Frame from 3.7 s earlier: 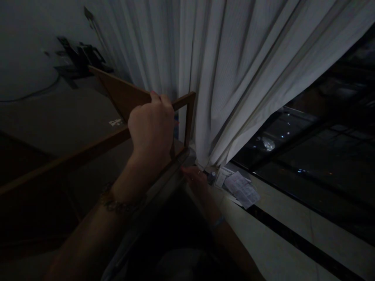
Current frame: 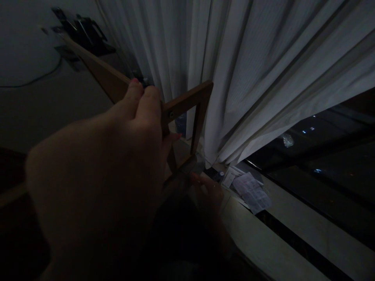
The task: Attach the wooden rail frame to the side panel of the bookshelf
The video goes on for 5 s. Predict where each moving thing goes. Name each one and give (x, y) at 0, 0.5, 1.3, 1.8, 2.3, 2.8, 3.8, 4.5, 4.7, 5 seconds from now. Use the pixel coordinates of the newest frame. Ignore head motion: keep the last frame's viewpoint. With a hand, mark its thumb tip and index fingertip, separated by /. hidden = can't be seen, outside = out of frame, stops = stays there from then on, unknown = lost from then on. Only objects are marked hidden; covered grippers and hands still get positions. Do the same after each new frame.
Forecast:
wooden side panel: hidden hidden (101, 82) (87, 84) (75, 86) (78, 87) (81, 88) stops
wooden rail frame: hidden hidden (15, 197) (14, 202) outside (3, 208) (8, 208) (9, 204) (6, 206) (5, 206)
right hand: (194, 180)/(194, 178) (195, 177)/(192, 175) (187, 185)/(183, 188) (190, 181)/(186, 182) (191, 181)/(186, 190) (192, 180)/(190, 176) (192, 181)/(191, 179) (198, 178)/(196, 177) (201, 177)/(199, 175) (202, 171)/(194, 167)

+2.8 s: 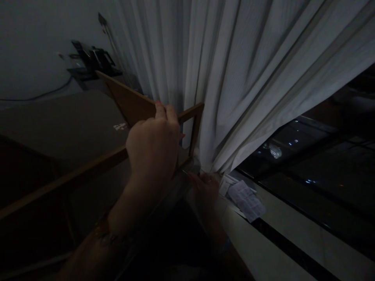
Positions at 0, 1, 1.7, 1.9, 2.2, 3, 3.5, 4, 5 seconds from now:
wooden rail frame: (91, 168) (91, 169) (91, 168) (90, 168) (91, 168) (86, 170) stops
right hand: (191, 177)/(189, 173) (191, 177)/(189, 176) (195, 174)/(194, 174) (198, 172)/(196, 172) (199, 167)/(192, 165) (180, 169)/(181, 169) (181, 170)/(183, 170) (182, 169)/(184, 169) (196, 162)/(195, 163)

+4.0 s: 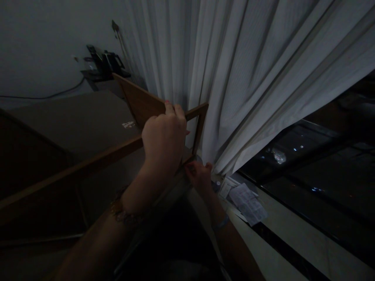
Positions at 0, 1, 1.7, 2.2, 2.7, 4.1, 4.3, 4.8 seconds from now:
wooden side panel: (145, 106) (145, 107) (140, 108) (136, 110) (133, 114) (159, 104) (161, 104) (159, 100)
wooden rail frame: (103, 158) (104, 158) (94, 164) (73, 179) (71, 190) (107, 148) (109, 147) (102, 161)
left hand: (189, 128)/(179, 114) (187, 128)/(177, 113) (184, 123)/(178, 112) (175, 118)/(175, 109) (174, 116)/(176, 106) (189, 130)/(175, 117) (189, 130)/(176, 115) (186, 129)/(178, 110)
right hand: (185, 166)/(187, 167) (199, 159)/(198, 160) (178, 164)/(180, 163) unknown

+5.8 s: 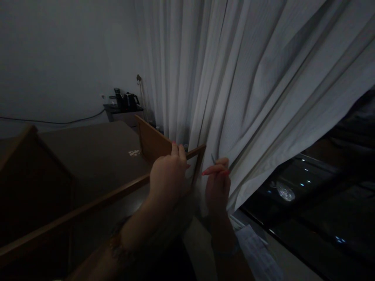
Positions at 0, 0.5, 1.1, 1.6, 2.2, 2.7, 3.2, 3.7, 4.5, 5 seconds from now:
wooden rail frame: (108, 198) (107, 198) (105, 199) (106, 198) (104, 200) stops
small metal hex key: (213, 160) (211, 157) (193, 162) (192, 161) (193, 162) (192, 162) (193, 161) (194, 161) (195, 163) hidden
right hand: (225, 172)/(203, 175) (220, 164)/(207, 172) (205, 161)/(197, 171) (202, 164)/(193, 175) (203, 166)/(192, 170) (199, 170)/(192, 165) (200, 171)/(194, 161) (204, 167)/(197, 164) (207, 169)/(194, 170) (211, 161)/(207, 167)

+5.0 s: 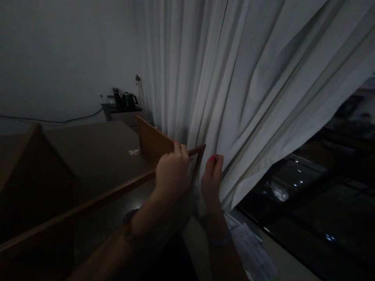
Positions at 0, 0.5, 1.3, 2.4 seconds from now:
right hand: (211, 158)/(207, 164) (191, 154)/(191, 164) (192, 154)/(191, 160) (191, 155)/(192, 155)

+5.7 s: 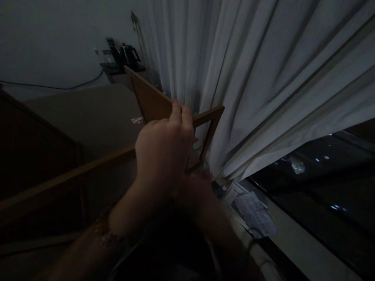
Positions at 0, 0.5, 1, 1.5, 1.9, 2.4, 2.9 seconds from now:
wooden side panel: (154, 103) (141, 110) (141, 109) (141, 106) (138, 105) (143, 105) (139, 106)
wooden rail frame: (100, 166) (61, 178) (58, 177) (56, 180) (53, 181) (57, 177) (58, 180)
left hand: (191, 133)/(185, 111) (191, 135)/(185, 112) (186, 127)/(183, 118) (187, 128)/(184, 117) (185, 128)/(184, 121) (188, 131)/(186, 119) (192, 134)/(185, 120)
right hand: (180, 184)/(181, 181) (134, 77)/(164, 77) (165, 105)/(173, 101) (166, 103)/(172, 98) (166, 103)/(174, 101) stops

